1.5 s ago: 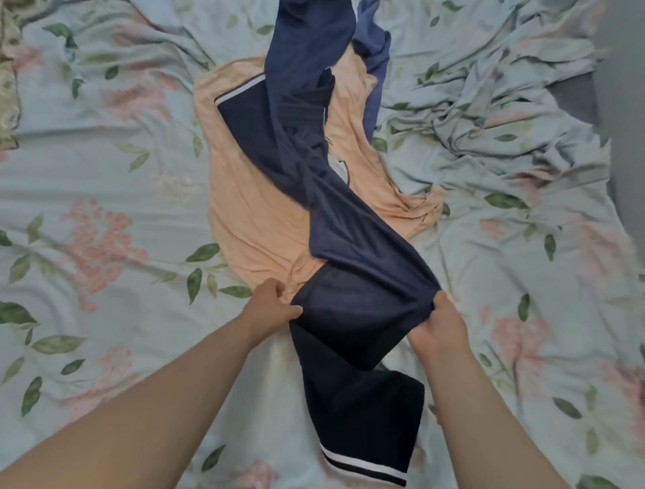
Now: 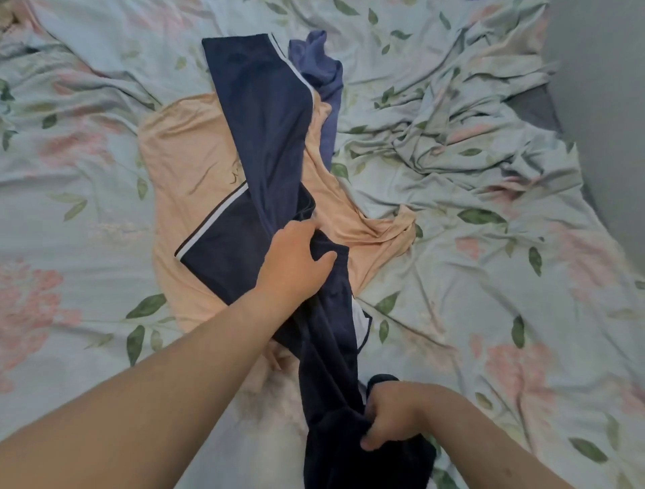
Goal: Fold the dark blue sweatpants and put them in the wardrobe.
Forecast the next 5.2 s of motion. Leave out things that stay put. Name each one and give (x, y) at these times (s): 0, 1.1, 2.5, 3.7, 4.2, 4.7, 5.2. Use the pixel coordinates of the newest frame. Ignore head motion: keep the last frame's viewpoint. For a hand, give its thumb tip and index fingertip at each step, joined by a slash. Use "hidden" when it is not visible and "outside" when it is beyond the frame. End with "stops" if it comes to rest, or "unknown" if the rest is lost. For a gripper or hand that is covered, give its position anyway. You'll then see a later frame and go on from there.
dark blue sweatpants with white stripes: (317, 308) (343, 383) hidden hidden hidden hidden hidden
left hand: (328, 249)/(318, 221) (268, 308)/(279, 310) unknown
right hand: (362, 447)/(380, 440) (457, 429)/(467, 426) unknown

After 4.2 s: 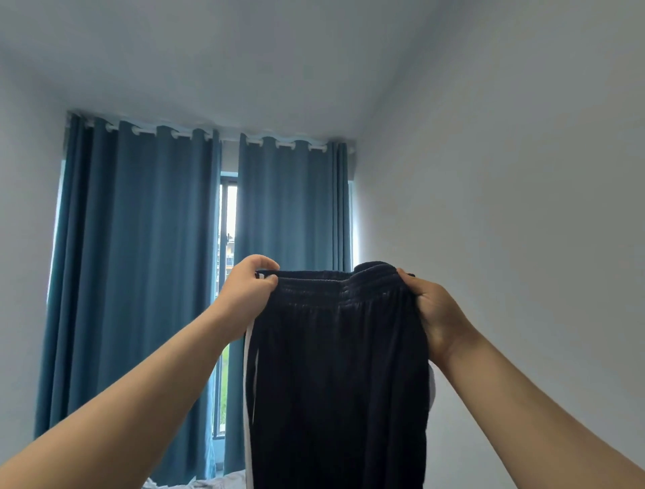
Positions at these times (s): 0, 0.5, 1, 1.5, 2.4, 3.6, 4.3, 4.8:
dark blue sweatpants with white stripes: (338, 378) (358, 398) (360, 408) (323, 411) (375, 401) (315, 465) outside outside
left hand: (272, 277)/(279, 269) (349, 335)/(344, 338) (303, 340)/(334, 318) (304, 320)/(305, 296) (367, 340)/(372, 320) (312, 351)/(315, 343) (401, 391)/(407, 399) outside
right hand: (392, 271)/(363, 275) (366, 274)/(343, 294) (367, 290)/(359, 292) (332, 316)/(349, 305) (398, 309)/(389, 303) (354, 351)/(347, 346) (455, 388)/(440, 397) outside

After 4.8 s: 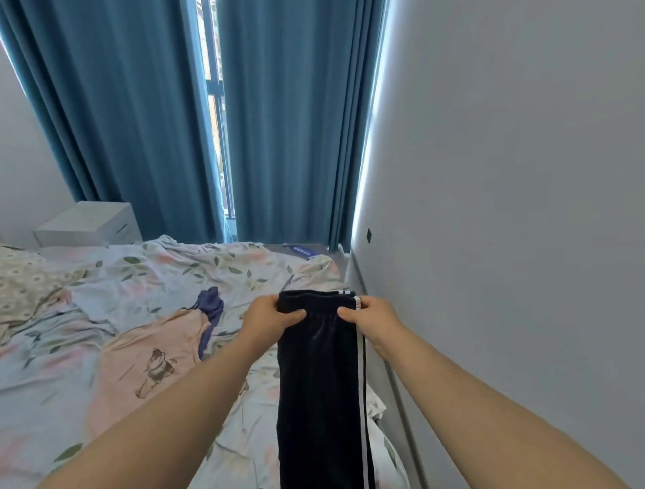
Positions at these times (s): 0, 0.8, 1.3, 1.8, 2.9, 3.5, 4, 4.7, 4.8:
dark blue sweatpants with white stripes: (322, 393) (304, 411) (305, 406) (305, 378) (305, 394) (310, 444) (315, 456) stops
left hand: (306, 312)/(303, 304) (289, 362)/(289, 360) (292, 355)/(290, 360) (289, 333)/(285, 338) (295, 376)/(288, 363) outside/(282, 481) outside outside outside
right hand: (337, 312)/(338, 306) (318, 365)/(315, 360) (313, 354)/(315, 362) (307, 331)/(315, 340) (310, 375)/(315, 359) (336, 455)/(345, 439) outside outside outside

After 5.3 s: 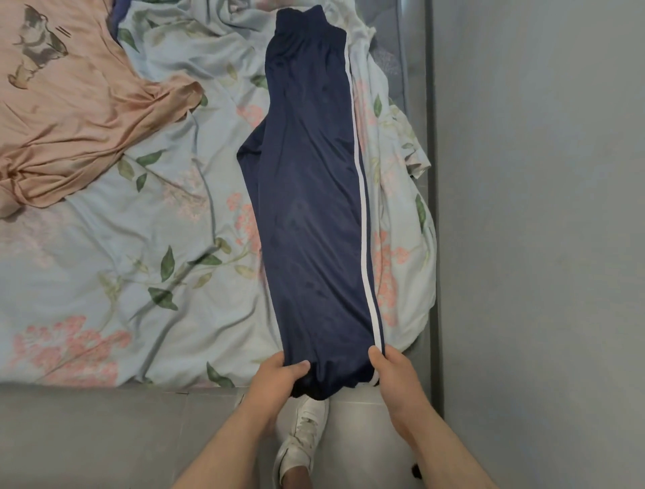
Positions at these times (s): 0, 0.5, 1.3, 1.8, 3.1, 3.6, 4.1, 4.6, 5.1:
dark blue sweatpants with white stripes: (312, 212) (311, 212) (304, 219) (283, 174) (303, 128) (302, 120) (304, 110) (303, 117) (302, 115)
left hand: (305, 367)/(307, 357) (311, 365)/(318, 359) (275, 345)/(297, 335) (226, 249)/(252, 242) (265, 114)/(258, 112) (276, 124)/(269, 131) (289, 103)/(273, 88) (276, 20)/(268, 38) (301, 68)/(299, 49)
right hand: (370, 348)/(358, 352) (351, 358)/(346, 346) (346, 325)/(330, 311) (324, 256)/(330, 220) (333, 110)/(343, 107) (329, 124)/(331, 124) (326, 107)/(329, 111) (328, 16)/(334, 35) (308, 53)/(317, 31)

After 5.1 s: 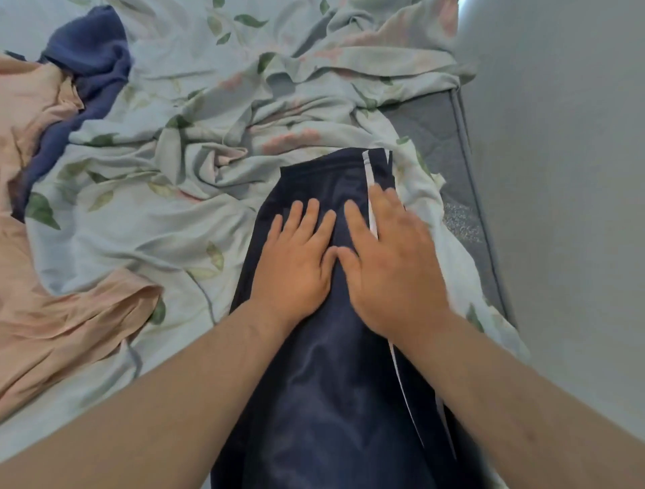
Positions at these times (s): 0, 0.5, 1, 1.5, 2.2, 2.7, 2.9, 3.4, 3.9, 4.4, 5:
dark blue sweatpants with white stripes: (333, 333) (332, 330) (337, 380) (334, 413) outside outside outside outside outside outside outside
left hand: (329, 243)/(325, 209) (330, 243)/(324, 209) (289, 402)/(238, 352) outside outside unknown
right hand: (347, 239)/(361, 199) (353, 280)/(385, 231) (397, 372)/(418, 333) outside outside unknown

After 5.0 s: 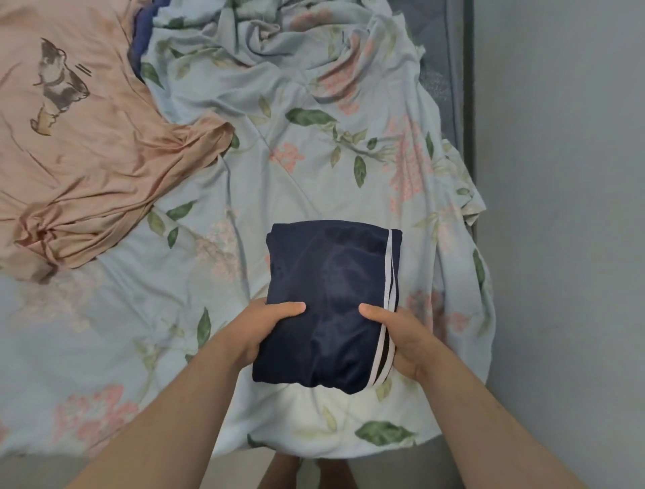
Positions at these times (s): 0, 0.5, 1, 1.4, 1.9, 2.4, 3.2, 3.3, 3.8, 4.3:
dark blue sweatpants with white stripes: (328, 305) (244, 296) hidden hidden hidden hidden hidden hidden hidden hidden
left hand: (309, 307)/(303, 298) (181, 303)/(214, 287) unknown
right hand: (356, 310)/(352, 305) (299, 302)/(286, 272) unknown

